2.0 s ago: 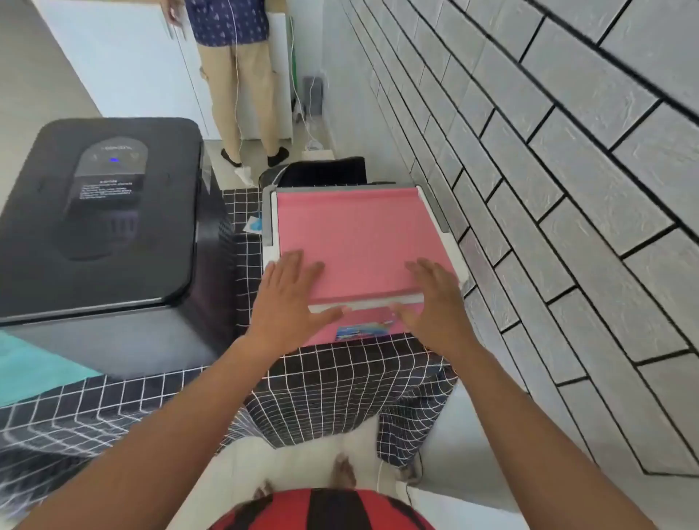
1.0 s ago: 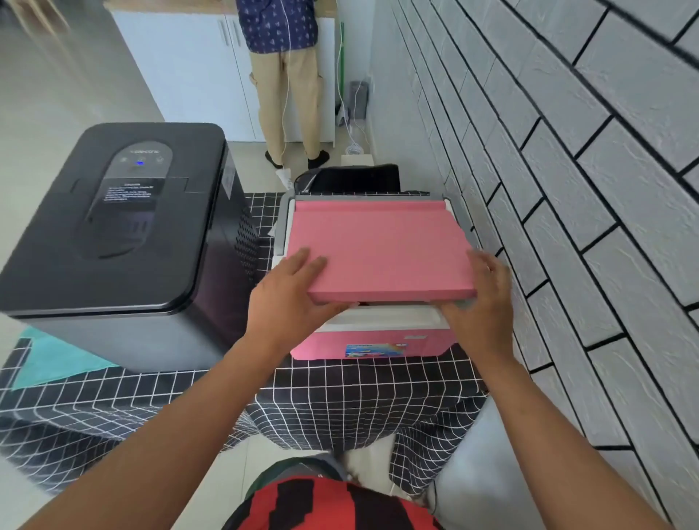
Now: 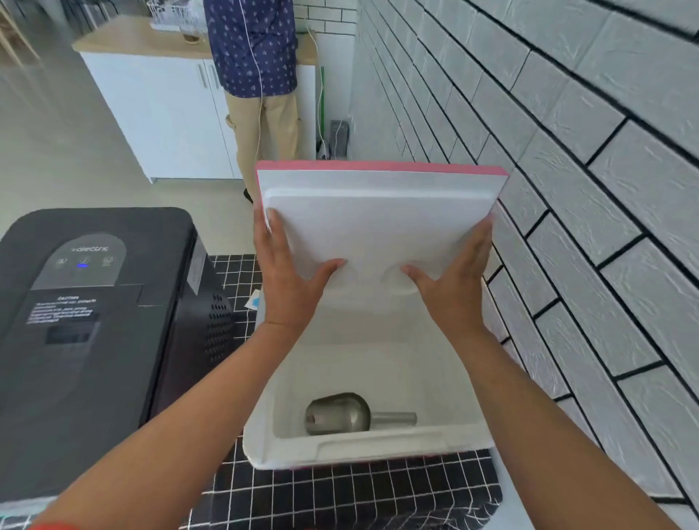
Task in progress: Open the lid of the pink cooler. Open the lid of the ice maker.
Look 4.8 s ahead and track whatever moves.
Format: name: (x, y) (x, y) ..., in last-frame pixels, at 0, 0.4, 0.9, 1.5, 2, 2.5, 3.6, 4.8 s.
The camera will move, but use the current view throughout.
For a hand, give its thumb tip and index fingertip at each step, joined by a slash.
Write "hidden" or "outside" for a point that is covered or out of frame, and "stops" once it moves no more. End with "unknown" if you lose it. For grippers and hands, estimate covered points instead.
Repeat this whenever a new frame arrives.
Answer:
pink cooler lid with white underside: (377, 224) (362, 218) (354, 246) (361, 248) stops
black ice maker lid: (60, 377) (60, 377) (60, 377) (60, 377) (60, 377) (56, 377) (38, 232) (61, 225)
left hand: (338, 255)/(265, 211) (340, 236)/(287, 192) (339, 243)/(299, 216) (302, 289)/(279, 253) (41, 452)/(8, 413) outside outside (64, 285)/(50, 221)
right hand: (405, 263)/(490, 218) (393, 252)/(431, 200) (390, 255)/(403, 234) (352, 303)/(367, 267) (147, 435)/(161, 372) (47, 508)/(77, 411) (19, 253)/(97, 197) (212, 305)/(224, 258)

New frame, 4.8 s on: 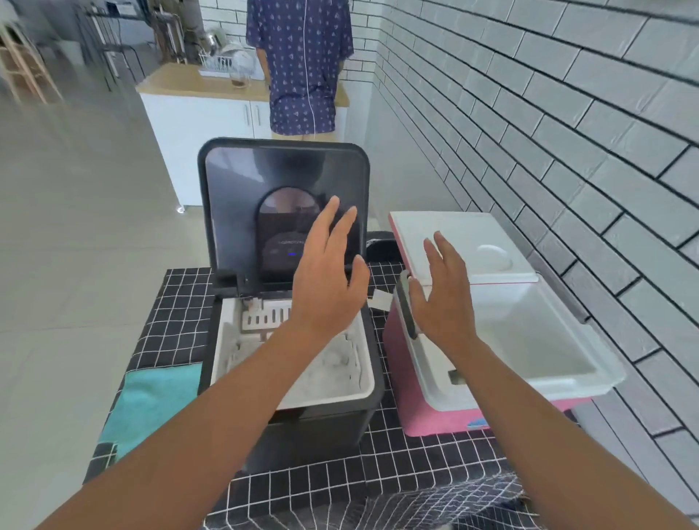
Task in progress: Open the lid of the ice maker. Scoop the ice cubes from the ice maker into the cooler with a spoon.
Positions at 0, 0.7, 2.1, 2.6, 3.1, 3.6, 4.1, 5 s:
metal ice scoop: (471, 380) (471, 380) (457, 351) (490, 328) (402, 315) (337, 365) (293, 373) (288, 366)
left hand: (356, 253)/(351, 208) (448, 327)/(410, 302) (432, 341)/(417, 305) (448, 314)/(426, 289) (295, 346)/(268, 318) (262, 378)/(216, 334) (269, 387)/(220, 338) (281, 416)/(218, 334)
right hand: (416, 277)/(428, 241) (485, 342)/(473, 318) (472, 357)/(468, 352) (500, 345)/(506, 338) (420, 327)/(429, 317) (377, 327)/(372, 334) (320, 362)/(327, 355) (320, 349)/(322, 353)

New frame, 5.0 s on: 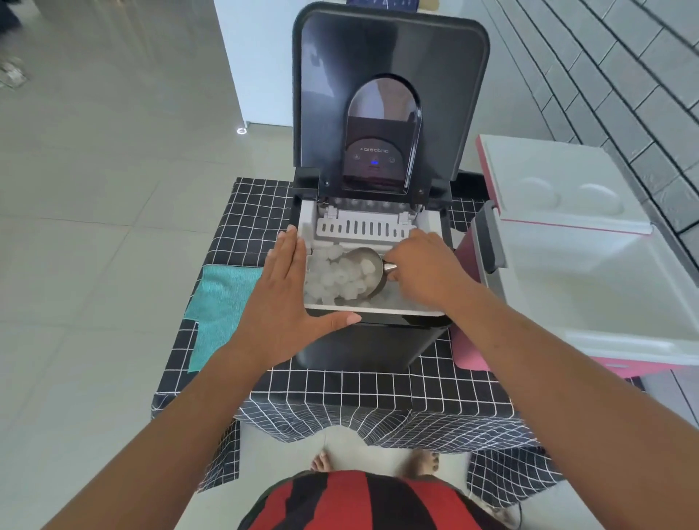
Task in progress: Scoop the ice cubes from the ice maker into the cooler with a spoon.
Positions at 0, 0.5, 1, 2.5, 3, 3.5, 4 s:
metal ice scoop: (363, 273) (360, 273) (381, 278) (377, 260) (405, 249) (568, 252) (575, 302)
scoopful of ice cubes: hidden hidden (359, 285) (362, 261) (393, 248) (556, 248) (559, 301)
left hand: (356, 315)/(298, 231) (362, 320)/(300, 231) (362, 318)/(298, 231) (360, 316)/(297, 232) (369, 305)/(305, 228) (510, 258)/(485, 207) (584, 307)/(508, 245)
right hand: (393, 264)/(393, 269) (397, 267)/(394, 273) (412, 261)/(405, 265) (408, 270)/(422, 273) (438, 263)/(441, 261) (604, 269)/(615, 280) (610, 311)/(604, 311)

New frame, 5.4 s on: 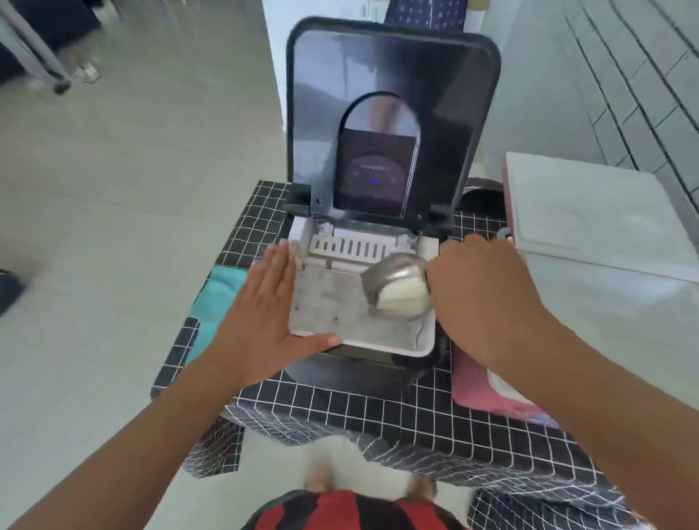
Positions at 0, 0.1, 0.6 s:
metal ice scoop: (399, 286) (395, 291) (369, 309)
left hand: (341, 334)/(290, 243) (338, 339)/(289, 246) (332, 346)/(293, 254)
right hand: (445, 287)/(437, 290) (425, 287)/(422, 287) (405, 295)/(403, 300)

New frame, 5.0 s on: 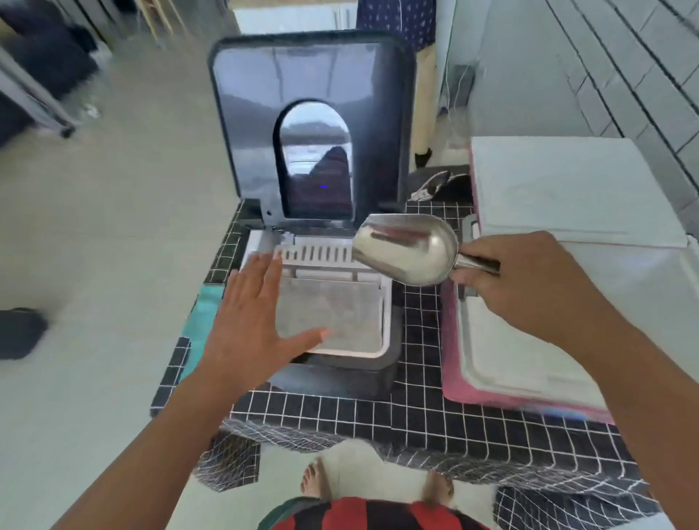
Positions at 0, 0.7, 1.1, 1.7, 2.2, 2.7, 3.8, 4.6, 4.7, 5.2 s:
metal ice scoop: (415, 250) (322, 314) (310, 308) (309, 311) (312, 309) (307, 303) (416, 287) (589, 330) (592, 337) (599, 291)
scoopful of ice cubes: hidden (310, 315) (296, 308) (299, 310) (302, 308) (297, 303) (403, 280) (575, 329) (567, 334) hidden
left hand: (328, 328)/(278, 254) (266, 357)/(238, 261) (266, 356)/(240, 263) (266, 356)/(237, 259) (262, 357)/(235, 259) (263, 355)/(237, 260) (324, 349)/(303, 245) (568, 372)/(496, 271) (561, 378)/(496, 273) (545, 360)/(482, 266)
right hand: (453, 272)/(462, 281) (355, 312)/(355, 315) (330, 310)/(339, 308) (334, 316)/(341, 310) (337, 321)/(343, 312) (334, 315)/(343, 315) (454, 318)/(456, 311) (625, 338)/(635, 332) (628, 338)/(640, 331) (638, 305)/(652, 316)

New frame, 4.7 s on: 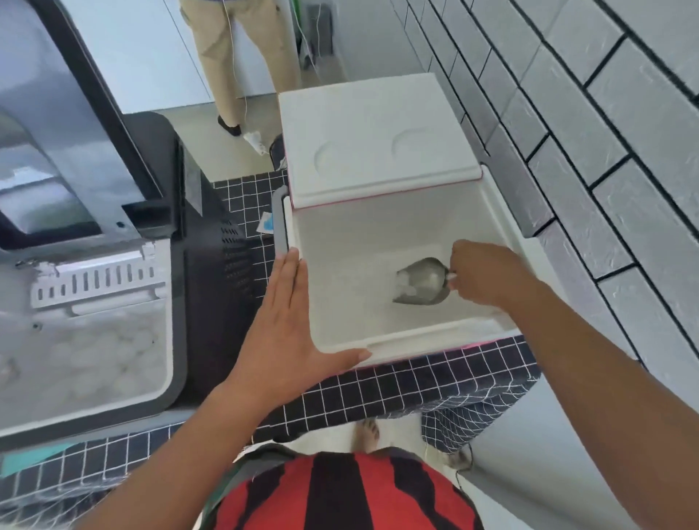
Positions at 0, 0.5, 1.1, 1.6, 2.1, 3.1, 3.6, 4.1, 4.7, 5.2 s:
metal ice scoop: (426, 282) (410, 241) (137, 288) (111, 366) (104, 360) (102, 338) (121, 319) (132, 319) (397, 264) (436, 275)
scoopful of ice cubes: hidden hidden hidden hidden (91, 363) (84, 339) (106, 317) (116, 317) (381, 258) hidden
left hand: (368, 348)/(300, 252) (342, 339)/(279, 250) outside outside outside outside outside outside (287, 381)/(228, 243) (362, 376)/(292, 264)
right hand: (452, 275)/(461, 266) (440, 248)/(455, 254) (172, 323)/(191, 308) (130, 337)/(144, 336) (123, 353)/(137, 344) (133, 348)/(136, 324) (151, 335)/(159, 304) (162, 336)/(170, 307) (433, 295)/(442, 277) (469, 262)/(472, 265)

